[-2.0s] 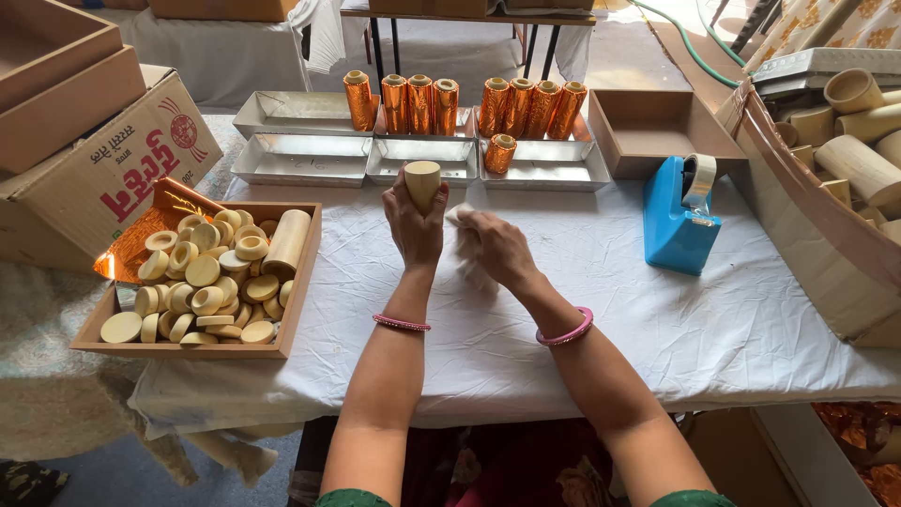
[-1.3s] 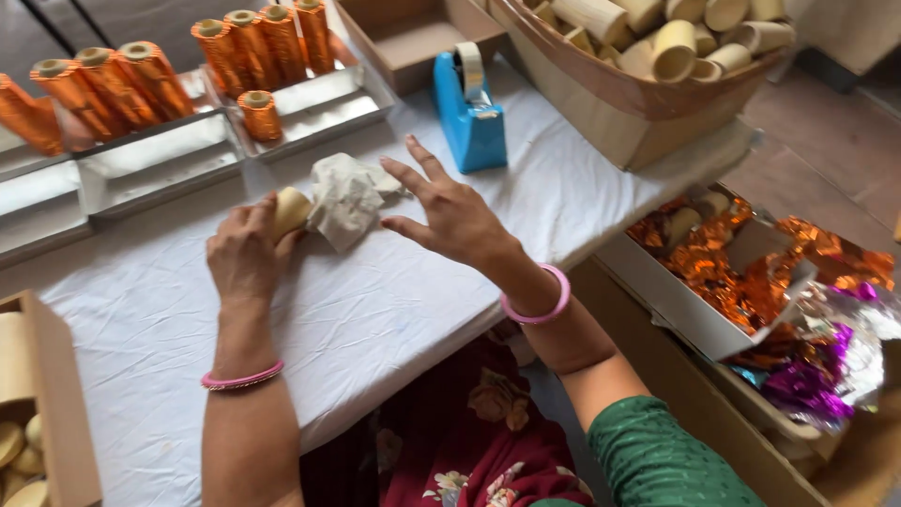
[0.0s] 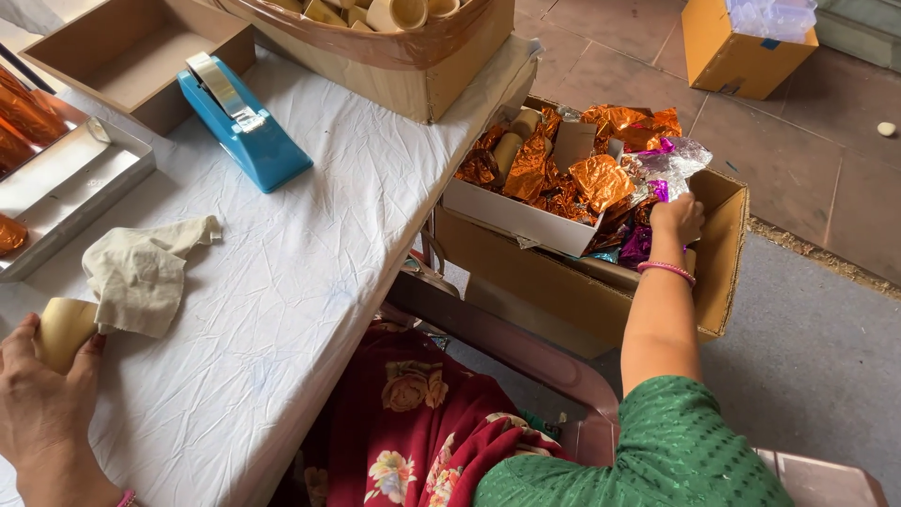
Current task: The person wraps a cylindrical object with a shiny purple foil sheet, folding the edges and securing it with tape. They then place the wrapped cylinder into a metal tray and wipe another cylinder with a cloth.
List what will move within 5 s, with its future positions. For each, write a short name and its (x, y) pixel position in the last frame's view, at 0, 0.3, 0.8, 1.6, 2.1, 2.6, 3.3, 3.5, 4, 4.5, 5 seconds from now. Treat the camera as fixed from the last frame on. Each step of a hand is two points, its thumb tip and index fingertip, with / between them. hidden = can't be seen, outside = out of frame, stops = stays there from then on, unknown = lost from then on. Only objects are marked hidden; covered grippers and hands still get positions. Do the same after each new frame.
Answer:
bamboo cylinder: (65, 331) (53, 338) (62, 333) (55, 329) (59, 318) (60, 322) outside outside outside outside (54, 368)
purple foil sheet: (641, 242) (633, 240) (645, 236) (418, 152) (504, 130) (514, 112) outside outside outside (8, 382) (68, 405)
left hand: (99, 342)/(30, 333) (87, 348)/(18, 340) (97, 348)/(31, 339) (95, 335)/(17, 338) (100, 321)/(28, 317) (99, 325)/(23, 325) outside outside outside outside (28, 364)/(66, 338)
right hand: (670, 202)/(681, 192) (632, 217)/(644, 231) (652, 212)/(666, 214) (511, 110)/(509, 92) (572, 105)/(559, 99) (537, 122)/(554, 122) outside (23, 305)/(13, 293) (82, 210)/(76, 215) (36, 290)/(27, 281) (86, 264)/(55, 221)

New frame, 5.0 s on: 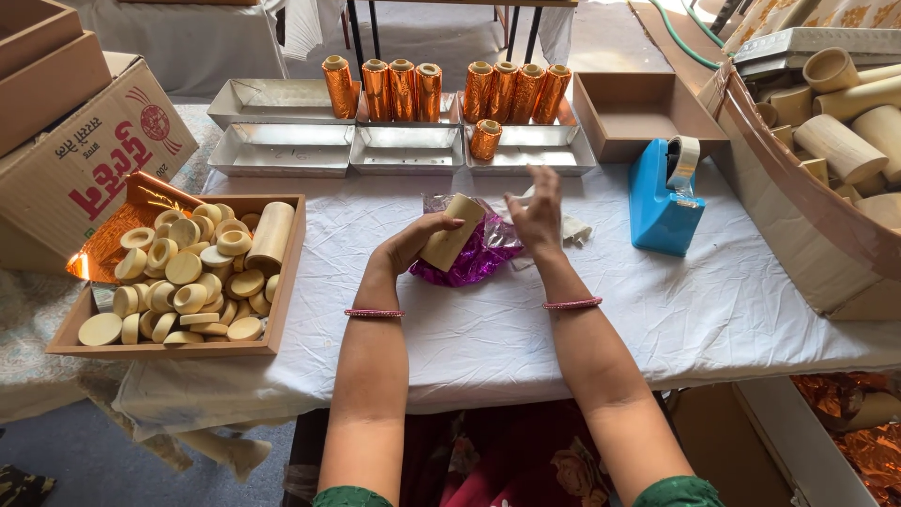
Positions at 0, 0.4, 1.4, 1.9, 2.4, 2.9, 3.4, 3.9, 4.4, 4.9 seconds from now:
bamboo cylinder: (452, 232) (449, 241) (469, 212) (444, 231) (456, 212) (439, 245) (452, 235) stops
purple foil sheet: (472, 253) (472, 253) (446, 229) (448, 243) (452, 246) (443, 228) (443, 225) stops
left hand: (459, 222)/(461, 223) (448, 211)/(467, 219) (464, 280)/(443, 206) (446, 281)/(424, 203) (440, 285)/(423, 210) (434, 286)/(427, 207) (442, 259)/(439, 230) (441, 264)/(442, 233) (452, 257)/(447, 227) (438, 226)/(435, 226)
right hand: (506, 199)/(522, 170) (468, 237)/(445, 201) (471, 243)/(481, 221) (454, 257)/(450, 218) (457, 242)/(468, 201) (446, 267)/(427, 235) (474, 306)/(466, 273) (500, 270)/(490, 255) (494, 225)/(501, 214) (497, 228)/(501, 211)

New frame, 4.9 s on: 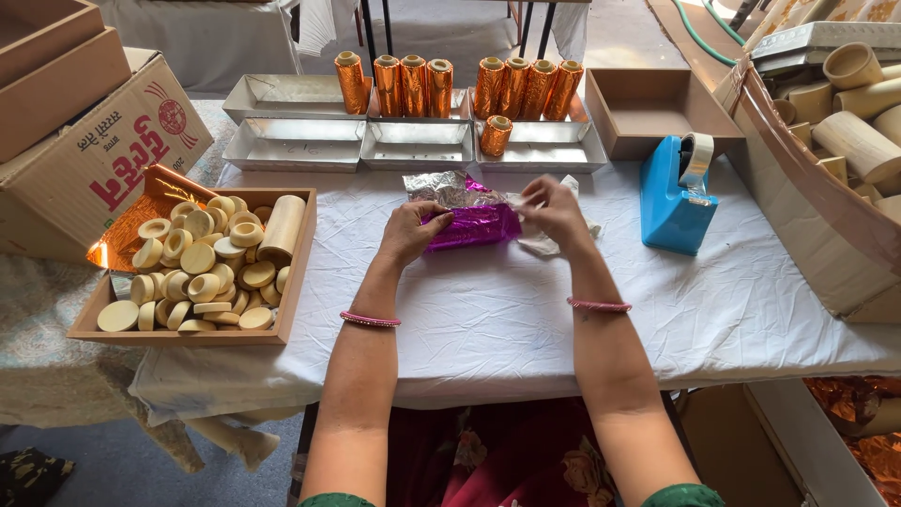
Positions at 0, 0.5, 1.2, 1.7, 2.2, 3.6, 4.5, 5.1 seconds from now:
bamboo cylinder: (466, 227) (455, 233) (471, 229) (472, 247) (470, 246) (460, 245) (466, 219) (472, 232)
purple foil sheet: (463, 214) (450, 217) (459, 215) (470, 234) (469, 234) (460, 243) (466, 219) (473, 232)
off-white wiping cloth: (549, 234) (549, 234) (549, 234) (586, 215) (569, 210) stops
left hand: (452, 218)/(449, 218) (451, 216)/(449, 215) (461, 249)/(458, 218) (465, 260)/(461, 231) (464, 256)/(460, 231) (459, 229)/(452, 223) (458, 211)/(455, 206) (468, 251)/(461, 222)
right hand: (511, 222)/(515, 205) (467, 246)/(457, 218) (480, 230)/(474, 207) (516, 192)/(517, 193) (516, 205)/(530, 211) (470, 252)/(469, 230) (470, 248)/(471, 198) (484, 241)/(483, 220)

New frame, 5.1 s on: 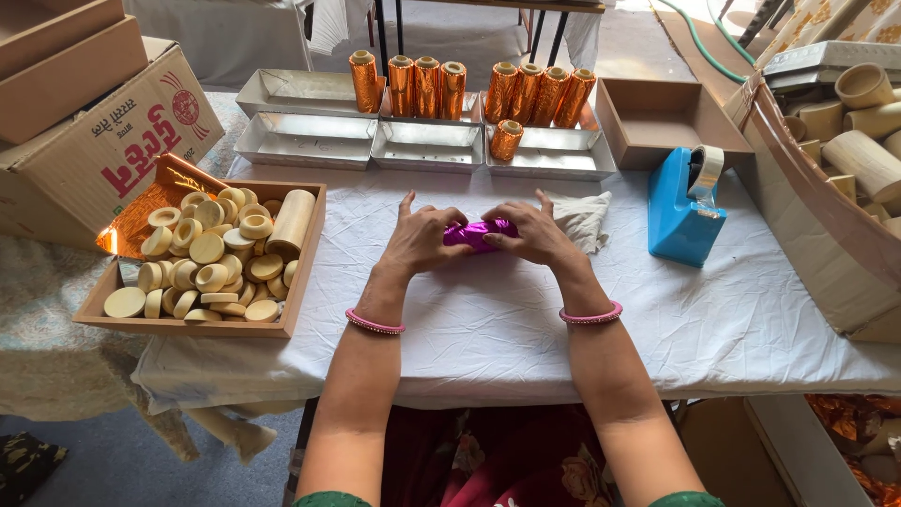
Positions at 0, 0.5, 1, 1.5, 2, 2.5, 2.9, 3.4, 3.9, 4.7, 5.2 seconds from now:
bamboo cylinder: (474, 235) (466, 226) (477, 224) (483, 220) (489, 212) (488, 210) (487, 210) (479, 210) (459, 210) stops
purple foil sheet: (476, 235) (466, 226) (481, 224) (489, 219) (495, 211) (493, 210) (493, 210) (485, 209) (459, 210) stops
piece of clear tape: hidden hidden hidden hidden hidden (709, 193) (709, 202) (530, 223) (454, 198) (465, 196) (461, 203)
left hand: (470, 253)/(464, 224) (469, 239)/(463, 216) (460, 224)/(459, 220) (465, 218)/(465, 216) (472, 221)/(471, 210) (470, 220)/(468, 208) (471, 221)/(468, 209) (462, 221)/(461, 210) (455, 212)/(454, 199) stops
right hand: (486, 244)/(486, 224) (485, 237)/(476, 216) (516, 212)/(513, 210) (712, 194)/(723, 206) (716, 181)/(716, 183) (713, 204)/(712, 204) (704, 213)/(710, 212) (529, 226)/(529, 221) (463, 201)/(457, 194) (476, 203)/(467, 189) (463, 208)/(465, 200)

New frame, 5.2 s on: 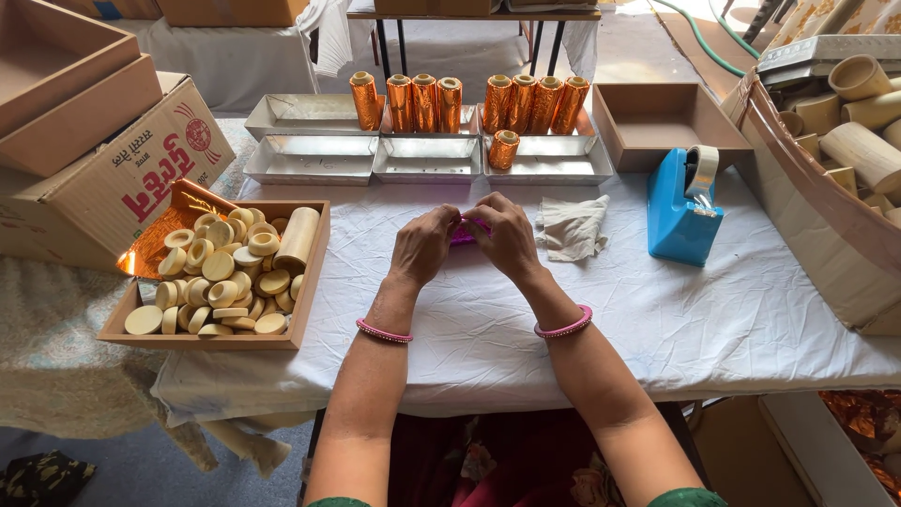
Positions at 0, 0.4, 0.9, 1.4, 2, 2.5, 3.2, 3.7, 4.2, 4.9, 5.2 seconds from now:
left hand: (459, 222)/(454, 218) (459, 223)/(459, 198) (461, 226)/(457, 219) (458, 224)/(456, 219) (459, 219)/(455, 221) (459, 214)/(455, 217) (454, 208)/(448, 208) (460, 217)/(455, 206) (456, 217)/(457, 200) (460, 247)/(452, 180) (458, 248)/(463, 200)
right hand: (466, 225)/(467, 217) (470, 227)/(475, 228) (466, 232)/(469, 223) (466, 229)/(467, 228) (464, 229)/(467, 226) (465, 225)/(468, 222) (467, 222)/(471, 221) (475, 212)/(481, 205) (472, 218)/(470, 215) (477, 228)/(476, 217) (471, 220)/(498, 165)

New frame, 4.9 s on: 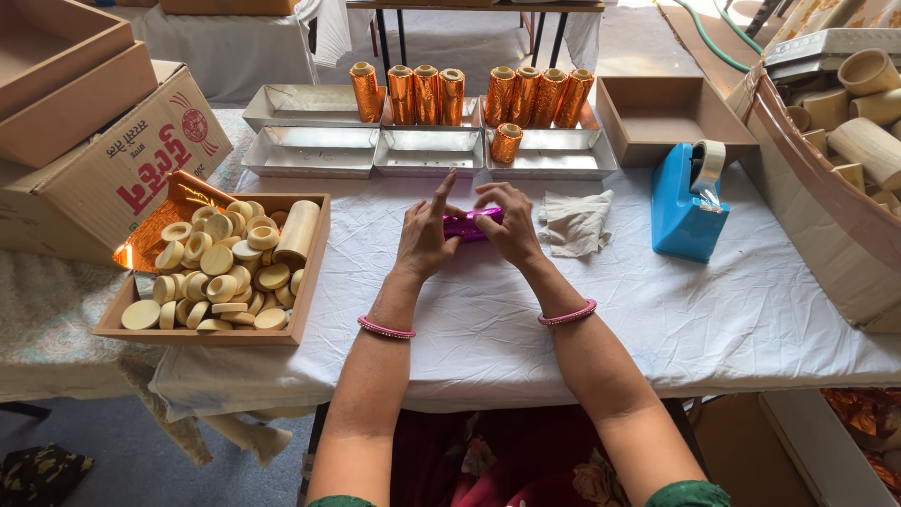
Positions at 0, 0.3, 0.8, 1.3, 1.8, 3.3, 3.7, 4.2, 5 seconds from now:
left hand: (460, 240)/(452, 172) (458, 240)/(463, 191) (456, 242)/(465, 194) (459, 238)/(466, 178) (457, 237)/(468, 182) (477, 226)/(414, 164) (469, 214)/(433, 168) (467, 201)/(426, 173) (480, 216)/(432, 161)
right hand: (477, 220)/(476, 209) (471, 212)/(500, 156) (468, 206)/(498, 158) (469, 216)/(501, 175) (469, 226)/(504, 176) (481, 208)/(513, 162) (487, 208)/(516, 170) (501, 191)/(511, 171) (488, 208)/(514, 155)

